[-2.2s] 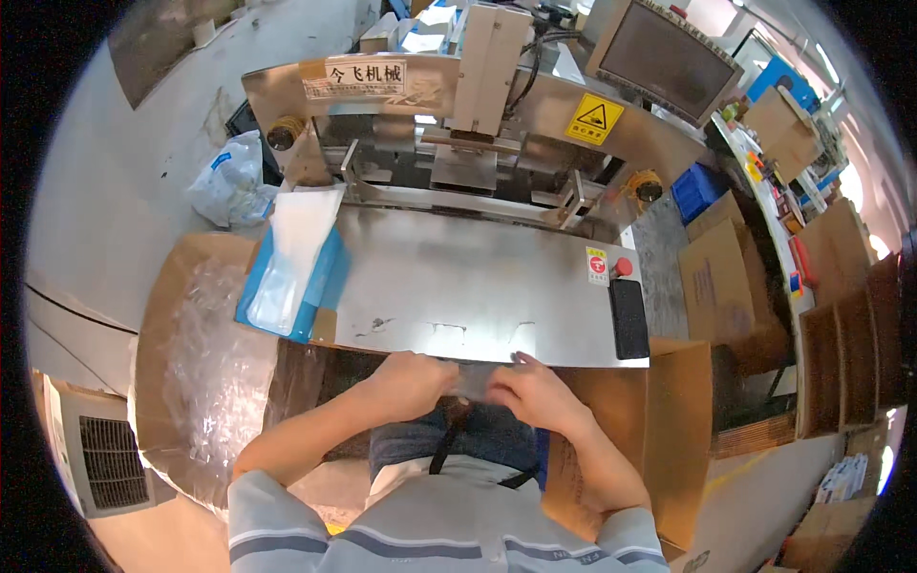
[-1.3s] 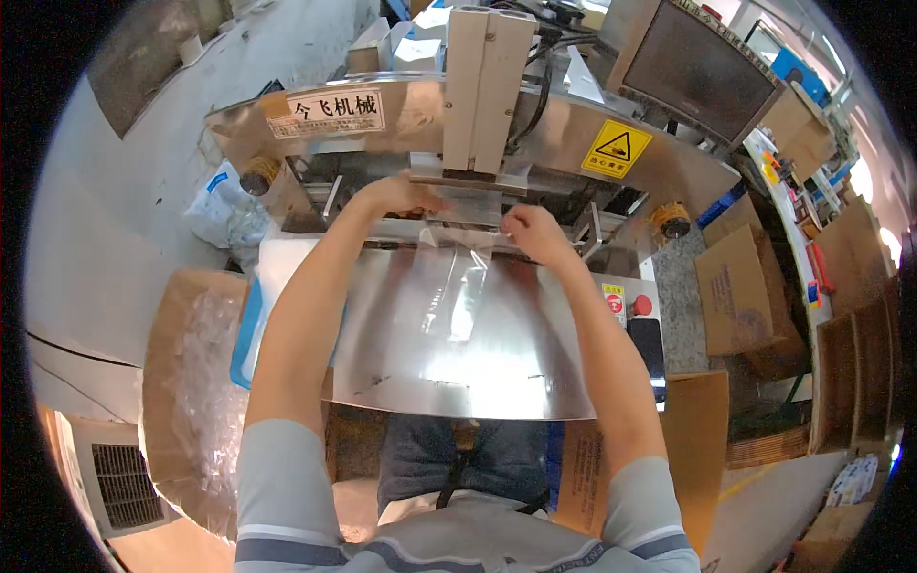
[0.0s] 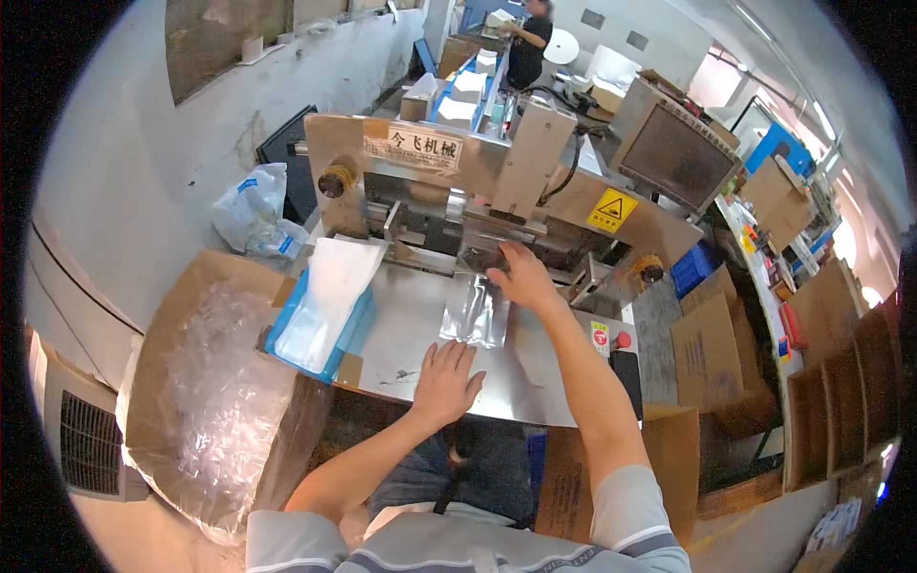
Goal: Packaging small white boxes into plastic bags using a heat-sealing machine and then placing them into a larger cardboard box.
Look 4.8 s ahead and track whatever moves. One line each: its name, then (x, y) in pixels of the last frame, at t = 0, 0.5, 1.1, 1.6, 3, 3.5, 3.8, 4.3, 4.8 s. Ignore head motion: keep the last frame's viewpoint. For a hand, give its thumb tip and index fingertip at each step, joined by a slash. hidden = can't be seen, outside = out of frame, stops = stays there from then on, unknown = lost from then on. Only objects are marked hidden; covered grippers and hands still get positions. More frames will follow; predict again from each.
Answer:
small white box: hidden (485, 294) (485, 294) (483, 295) (545, 395) (683, 493) (616, 562) (573, 557) (621, 557)
left hand: (485, 377)/(476, 350) (470, 362)/(446, 329) (469, 362)/(445, 330) (472, 289)/(457, 284) (501, 322)/(500, 319) (483, 365)/(485, 349) (484, 365)/(487, 348) (478, 355)/(479, 336) (471, 361)/(474, 347)
right hand: (495, 272)/(507, 243) (502, 253)/(515, 229) (529, 320)/(533, 303) (508, 308)/(513, 295) (551, 392)/(556, 366) (682, 504)/(705, 501) (617, 561)/(629, 568) (561, 572)/(567, 568) (607, 505)/(606, 502)

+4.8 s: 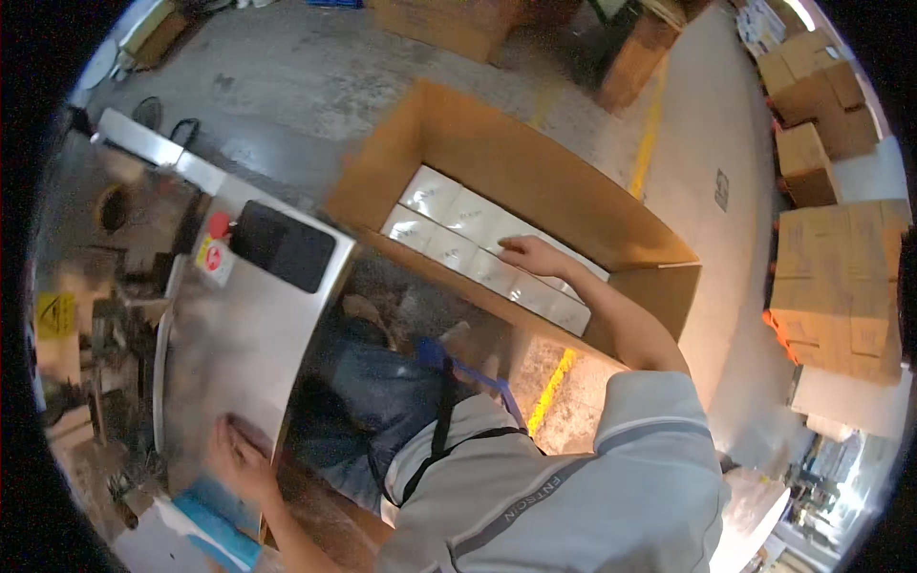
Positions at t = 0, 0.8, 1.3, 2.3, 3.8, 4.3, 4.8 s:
clear plastic bag: hidden hidden (199, 495) (276, 498) (205, 401) (185, 393) (179, 398)
left hand: (235, 432)/(224, 420) outside (190, 506)/(197, 513) (276, 509)/(276, 502) (169, 411)/(181, 411) (150, 372)/(144, 371) (245, 420)/(215, 421)
right hand: (505, 257)/(505, 245) (419, 243)/(417, 220) (410, 225)/(404, 186) (256, 471)/(254, 466) (186, 353)/(194, 347) (159, 376)/(145, 357) (169, 371)/(147, 349)

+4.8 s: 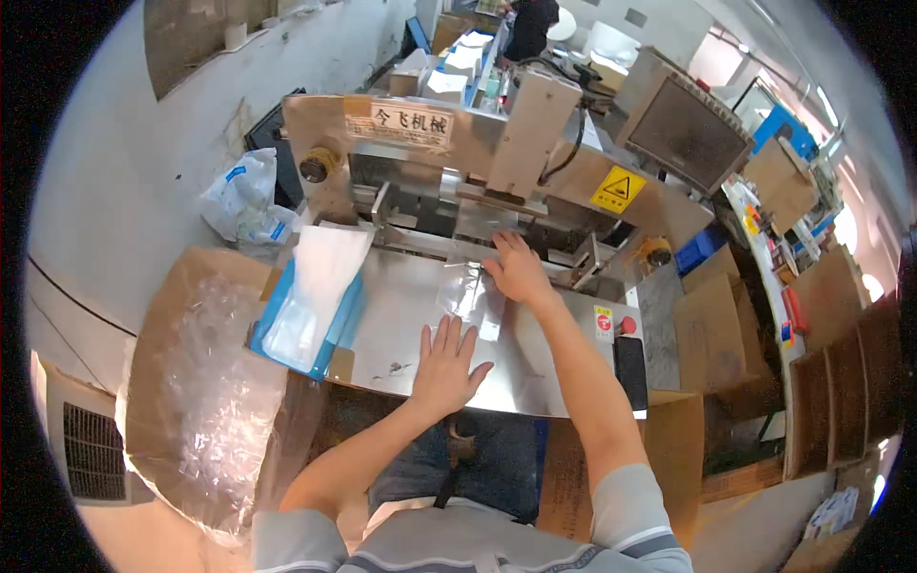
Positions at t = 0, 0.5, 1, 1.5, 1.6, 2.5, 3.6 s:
small white box: hidden hidden (480, 280) (480, 280) (480, 280) (518, 345) (618, 455)
left hand: (490, 364)/(474, 328) (487, 364)/(465, 324) (473, 352)/(429, 312) (473, 353)/(431, 311) (478, 350)/(435, 307) (471, 276)/(459, 277) (501, 393)/(511, 354)
right hand: (490, 263)/(500, 234) (495, 250)/(508, 222) (499, 237)/(513, 214) (523, 295)/(531, 278) (519, 299)/(527, 286) (540, 362)/(559, 323) (623, 461)/(629, 456)

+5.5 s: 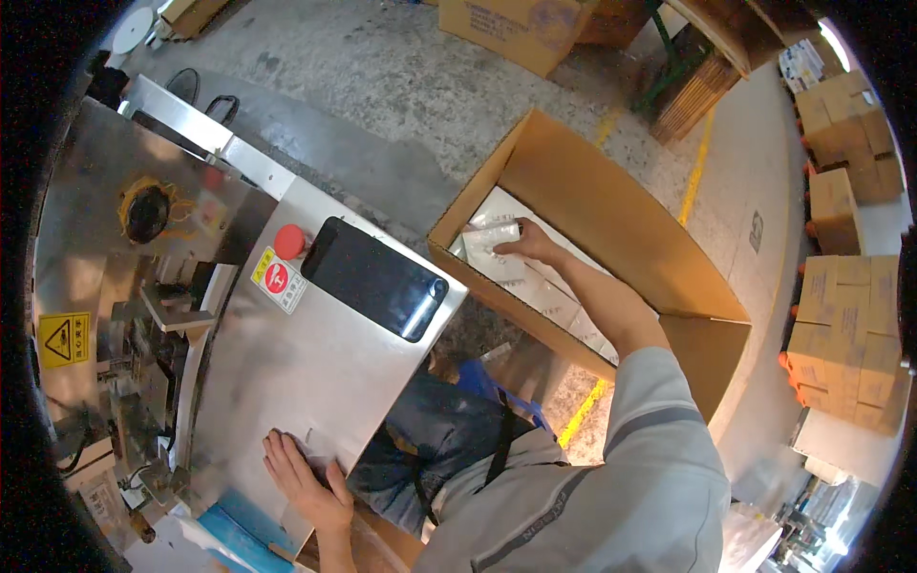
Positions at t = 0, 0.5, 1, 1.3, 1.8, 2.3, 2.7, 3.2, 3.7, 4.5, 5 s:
small white box: (491, 244) (469, 247) (489, 252) (470, 247) hidden hidden hidden hidden hidden hidden hidden
clear plastic bag: hidden hidden hidden hidden hidden hidden hidden hidden (216, 538) (363, 534) (322, 516)
left hand: (332, 464)/(288, 438) (331, 467)/(286, 442) (332, 469)/(287, 446) (329, 467)/(286, 443) (241, 539)/(229, 528) (224, 557)/(219, 553) (202, 536)/(200, 534) (181, 536)/(183, 532) (227, 570)/(217, 553) (365, 541)/(340, 530) (309, 527)/(308, 518)
right hand: (492, 252)/(505, 230) (468, 261)/(463, 218) (500, 256)/(517, 256) (474, 274)/(488, 286) (579, 255)/(576, 236) (622, 263)/(606, 250) (467, 423)/(451, 407) (392, 488)/(377, 468) (349, 559)/(315, 514) (369, 519)/(366, 511) (341, 511)/(341, 498)

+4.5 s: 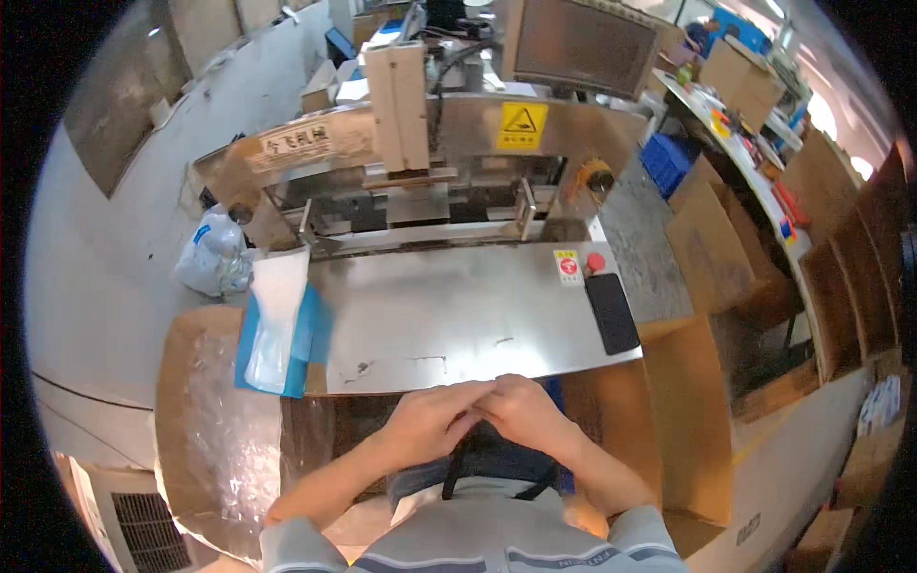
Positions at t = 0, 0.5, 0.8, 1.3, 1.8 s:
clear plastic bag: (473, 415) (452, 380) (436, 331) (424, 257) (413, 252)
left hand: (481, 416)/(495, 388) (425, 376)/(420, 374) (409, 300)/(404, 301) (419, 215)/(419, 208) (457, 335)/(430, 301)
right hand: (479, 414)/(485, 407) (488, 386)/(489, 382) (481, 295)/(480, 299) (455, 210)/(462, 213) (434, 239)/(436, 211)

